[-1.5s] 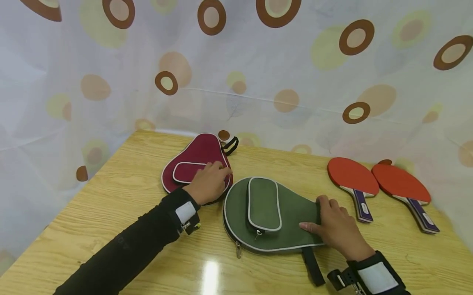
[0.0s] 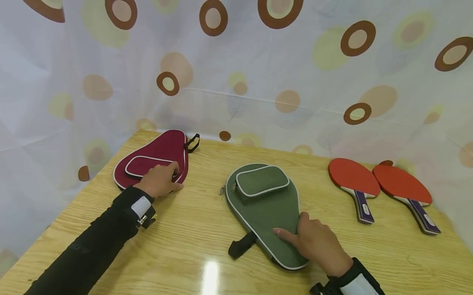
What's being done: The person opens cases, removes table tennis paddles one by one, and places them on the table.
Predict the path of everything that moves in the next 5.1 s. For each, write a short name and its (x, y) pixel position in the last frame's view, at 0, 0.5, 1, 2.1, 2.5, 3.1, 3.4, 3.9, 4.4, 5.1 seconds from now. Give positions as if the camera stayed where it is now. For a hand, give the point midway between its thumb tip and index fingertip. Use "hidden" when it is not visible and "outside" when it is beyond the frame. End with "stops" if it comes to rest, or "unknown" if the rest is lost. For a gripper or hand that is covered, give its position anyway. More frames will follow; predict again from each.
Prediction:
maroon paddle case: (156, 161) (142, 159) (130, 159) stops
left hand: (188, 179) (175, 176) (164, 175) (165, 176) unknown
right hand: (292, 226) (284, 230) (287, 223) (287, 222) (286, 222) (287, 214) (289, 211) (290, 205) (290, 198) (290, 196)

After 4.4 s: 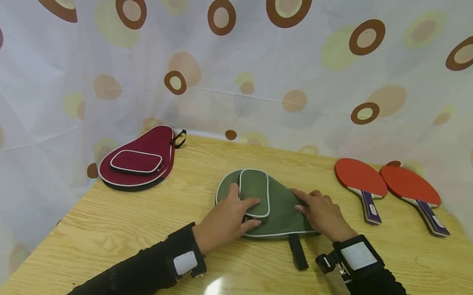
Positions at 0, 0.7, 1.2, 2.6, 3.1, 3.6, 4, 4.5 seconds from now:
green paddle case: (266, 205) (267, 205) (266, 206) (266, 206) (263, 202) (261, 202) (258, 202) (256, 203)
left hand: (263, 209) (240, 214) (233, 238) (227, 232) (226, 225) (221, 219) stops
right hand: (296, 197) (296, 195) (297, 196) (255, 201) (259, 201) (263, 203) (265, 204) (273, 206)

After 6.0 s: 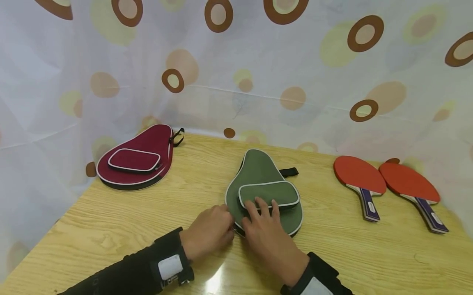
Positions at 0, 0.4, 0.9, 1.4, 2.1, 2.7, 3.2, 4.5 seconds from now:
left hand: (235, 226) (231, 217) (232, 213) (233, 212) (233, 207) (242, 228) (248, 236) (259, 241)
right hand: (255, 222) (267, 232) (284, 238) (290, 239) (293, 238) (288, 233) (267, 225) (269, 226)

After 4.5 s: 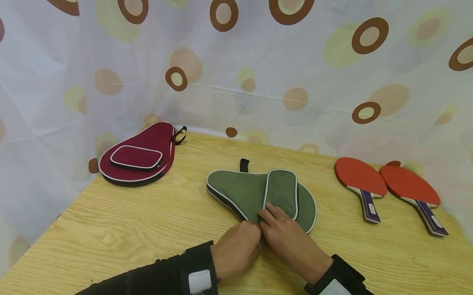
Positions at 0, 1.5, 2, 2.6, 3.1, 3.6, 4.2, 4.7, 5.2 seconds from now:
green paddle case: (268, 201) (270, 201) (271, 198) (270, 190) (268, 191) (263, 190) (262, 190) (261, 194) (261, 195)
left hand: (260, 240) (257, 237) (262, 221) (255, 208) (251, 212) (257, 217) (262, 222) (269, 227) (270, 225)
right hand: (270, 226) (278, 229) (289, 228) (306, 207) (297, 211) (290, 202) (289, 199) (294, 189) (288, 204)

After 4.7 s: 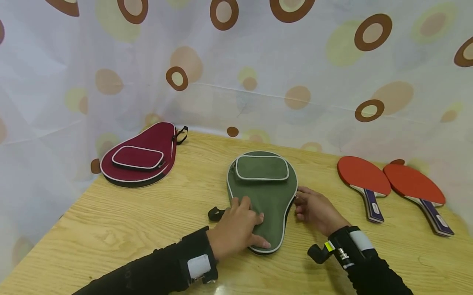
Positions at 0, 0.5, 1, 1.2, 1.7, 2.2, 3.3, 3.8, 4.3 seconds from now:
green paddle case: (262, 194) (263, 194) (270, 196) (274, 196) (279, 203) (283, 202) (277, 202) stops
left hand: (271, 227) (272, 225) (268, 221) (262, 218) (253, 214) (247, 208) (268, 231) (266, 226) (269, 218)
right hand: (296, 189) (290, 204) (295, 218) (294, 227) (280, 239) (275, 241) (280, 216) (283, 213) (284, 211)

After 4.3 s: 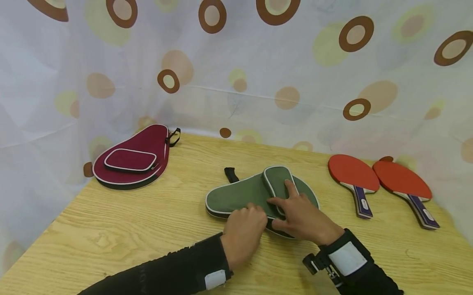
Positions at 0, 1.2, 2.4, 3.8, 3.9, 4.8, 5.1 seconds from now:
green paddle case: (268, 200) (269, 199) (269, 193) (269, 189) (269, 189) (272, 193) (273, 194)
left hand: (260, 216) (221, 220) (232, 239) (258, 252) (255, 249) (248, 231) (249, 233)
right hand: (275, 209) (279, 214) (296, 199) (274, 210) (275, 211) (286, 213) (287, 212)

